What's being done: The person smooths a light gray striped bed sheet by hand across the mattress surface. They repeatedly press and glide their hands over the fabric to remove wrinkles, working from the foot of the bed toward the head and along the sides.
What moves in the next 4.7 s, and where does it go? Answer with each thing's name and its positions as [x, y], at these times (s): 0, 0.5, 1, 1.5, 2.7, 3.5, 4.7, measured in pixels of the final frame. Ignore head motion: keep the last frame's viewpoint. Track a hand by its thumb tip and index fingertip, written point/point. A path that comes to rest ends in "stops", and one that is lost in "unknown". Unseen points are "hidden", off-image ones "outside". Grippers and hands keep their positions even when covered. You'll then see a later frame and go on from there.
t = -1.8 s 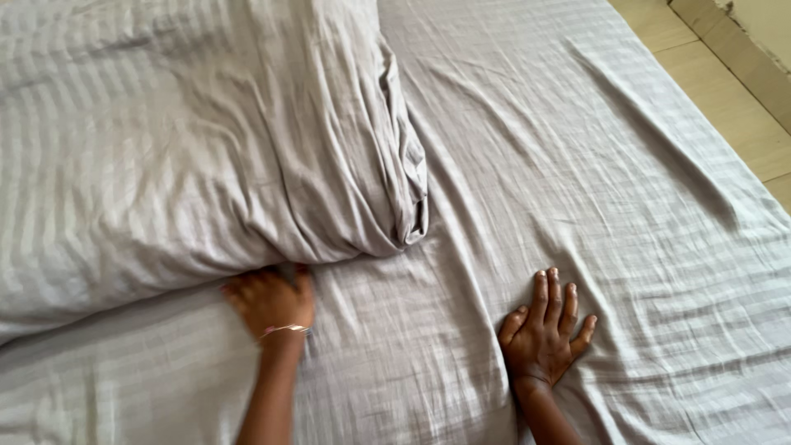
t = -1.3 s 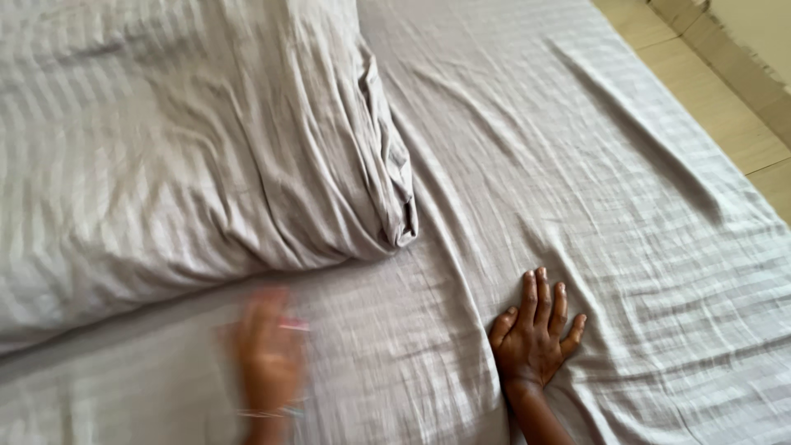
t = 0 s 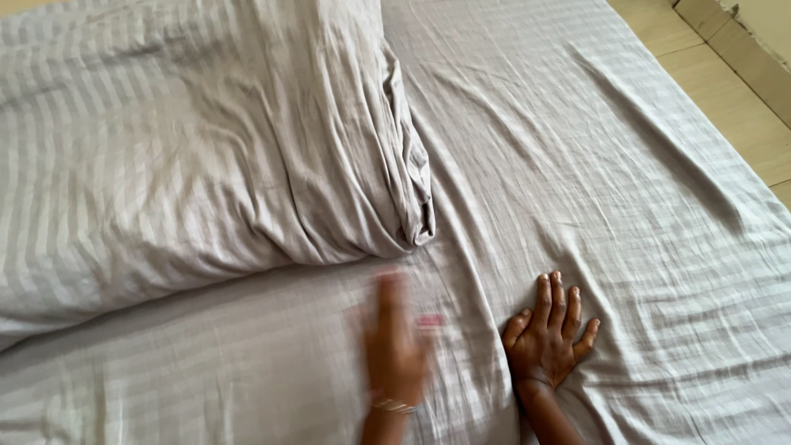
light gray striped bed sheet: [544, 237] [543, 243] [550, 238] [547, 235] [562, 264] [569, 254] [568, 258]
left hand: [429, 319]/[393, 276] [487, 313]/[445, 266] [352, 309]/[304, 294] [337, 304]/[329, 280] [490, 318]/[477, 269] [661, 312]/[640, 264] [458, 308]/[416, 274]
right hand: [528, 313]/[546, 277] [528, 316]/[548, 281] [529, 316]/[548, 283] [528, 317]/[548, 282] [688, 356]/[705, 319] [682, 355]/[710, 322] [679, 354]/[706, 320]

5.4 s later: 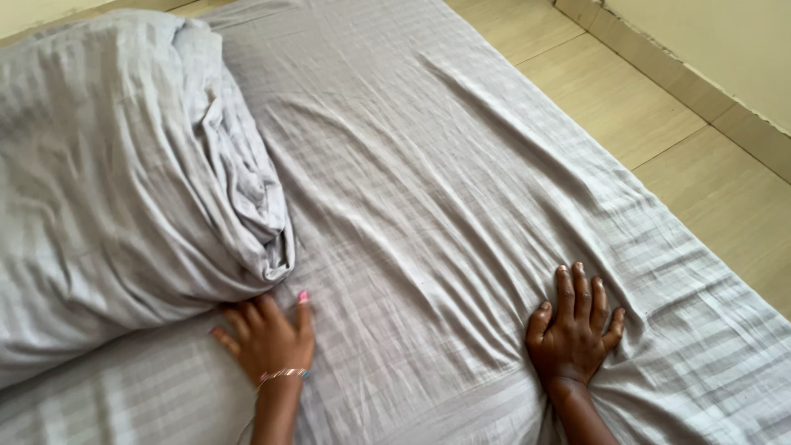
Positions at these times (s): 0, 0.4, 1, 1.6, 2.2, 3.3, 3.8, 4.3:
light gray striped bed sheet: [433, 241] [422, 237] [422, 233] [419, 239] [416, 234] [448, 229] [436, 227] [439, 232]
left hand: [305, 297]/[262, 289] [493, 288]/[468, 240] [461, 258]/[425, 219] [413, 255]/[374, 217] [494, 284]/[475, 236] [548, 292]/[525, 246] [598, 285]/[551, 244] [347, 274]/[304, 252]
right hand: [546, 305]/[562, 269] [538, 307]/[556, 270] [545, 306]/[562, 268] [542, 306]/[558, 270] [604, 316]/[594, 283] [640, 292]/[665, 262] [637, 292]/[660, 260] [641, 295]/[666, 264]

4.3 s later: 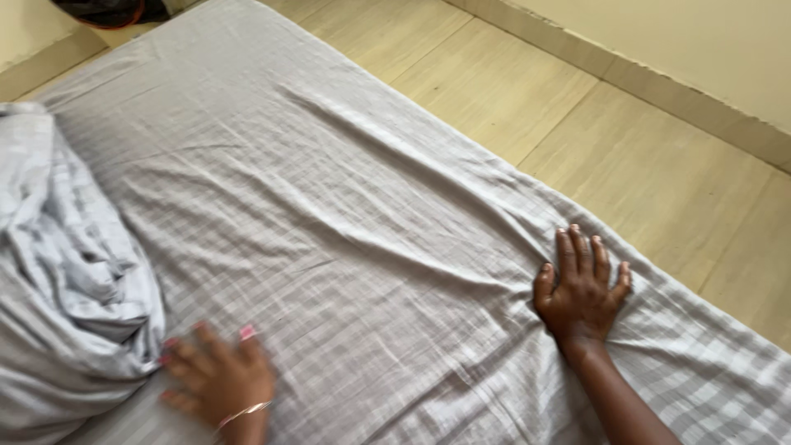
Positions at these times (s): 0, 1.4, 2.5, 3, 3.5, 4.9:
light gray striped bed sheet: [346, 253] [337, 241] [331, 247] [330, 243] [319, 242] [311, 237]
left hand: [252, 329]/[195, 320] [327, 270]/[268, 240] [327, 223]/[267, 208] [333, 250]/[312, 228] [523, 220]/[485, 183] [459, 169]/[445, 120]
right hand: [549, 267]/[563, 231] [545, 266]/[561, 229] [542, 277]/[556, 238] [538, 274]/[552, 236] [533, 278]/[548, 239] [524, 275]/[539, 233]

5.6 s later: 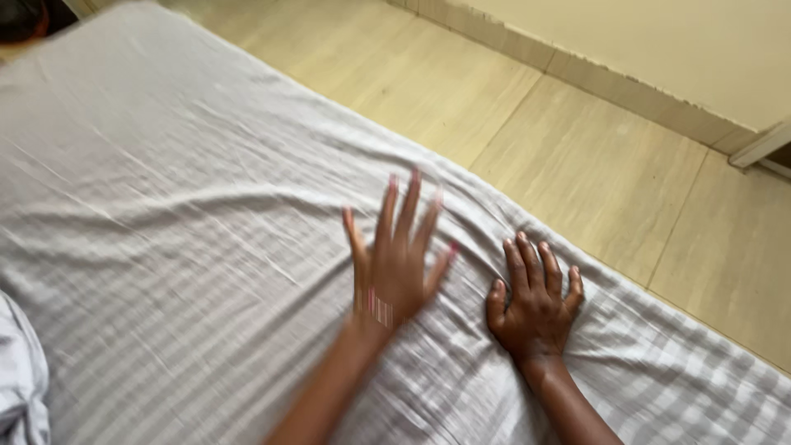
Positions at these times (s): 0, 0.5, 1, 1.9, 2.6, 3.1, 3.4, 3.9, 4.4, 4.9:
light gray striped bed sheet: [278, 266] [271, 292] [271, 277] [296, 257] [365, 283] [385, 318] [414, 315] [442, 334] [447, 353] [468, 370]
left hand: [449, 248]/[432, 200] [367, 345]/[336, 300] [352, 340]/[323, 291] [339, 339]/[322, 286] [315, 338]/[309, 291] [320, 332]/[311, 286] [315, 336]/[310, 292] [284, 330]/[281, 290] [299, 333]/[294, 285] [297, 331]/[292, 290]
right hand: [500, 283]/[510, 242] [504, 282]/[515, 242] [551, 354]/[564, 307] [523, 359]/[532, 315] [512, 348]/[521, 301] [315, 413]/[323, 358] [551, 329]/[580, 291] [604, 307]/[611, 291] outside/[358, 405] [462, 418]/[468, 365]

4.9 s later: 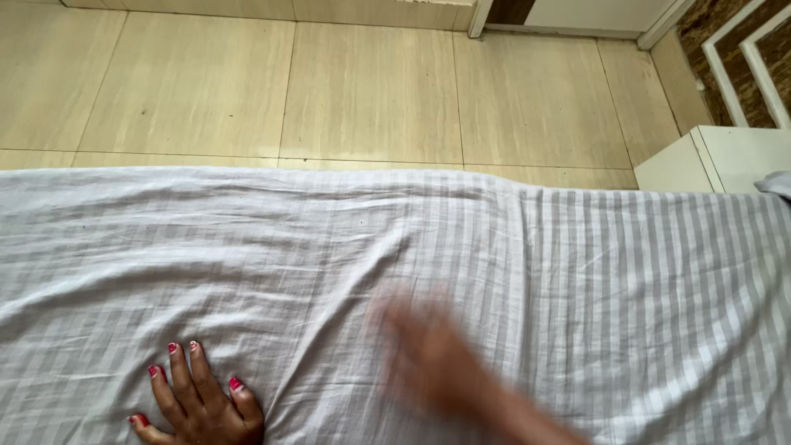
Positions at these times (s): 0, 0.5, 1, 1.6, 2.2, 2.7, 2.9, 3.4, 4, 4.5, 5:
light gray striped bed sheet: [389, 309] [415, 319] [484, 327] [555, 320] [575, 296] [587, 292] [584, 301] [568, 303] [594, 299] [607, 310] [577, 324]
left hand: [226, 384]/[195, 353] [219, 379]/[189, 349] [390, 364]/[367, 326] [543, 235]/[548, 180] [611, 379]/[654, 350] [651, 397]/[697, 356] [628, 334]/[635, 284] [598, 308]/[618, 260] [591, 313]/[611, 256] [592, 316]/[615, 258] [597, 303]/[618, 251]
right hand: [404, 346]/[387, 306] [558, 243]/[570, 209] [661, 334]/[676, 305] [665, 341]/[681, 310] [657, 339]/[678, 309] [644, 336]/[670, 309] [646, 335]/[666, 305] [714, 368]/[777, 377] [661, 279]/[653, 256] [698, 306]/[695, 280] outside

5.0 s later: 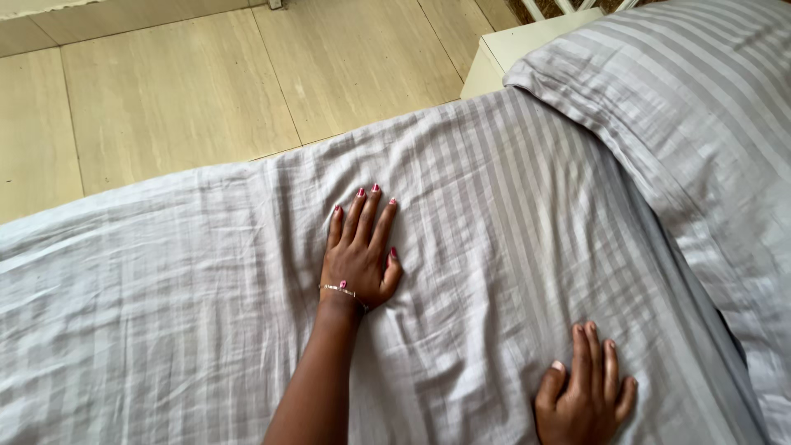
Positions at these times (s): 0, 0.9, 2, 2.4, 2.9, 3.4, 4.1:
light gray striped bed sheet: [402, 278] [434, 277] [426, 274] [429, 282] [434, 292] [441, 298] [441, 283]
left hand: [389, 257]/[388, 200] [359, 254]/[362, 202] [351, 253]/[357, 198] [355, 245]/[361, 190] stops
right hand: [560, 360]/[580, 329] [563, 363]/[583, 327] [480, 300]/[539, 281] outside [548, 339]/[558, 310] [434, 288]/[446, 243] [604, 261]/[648, 262]

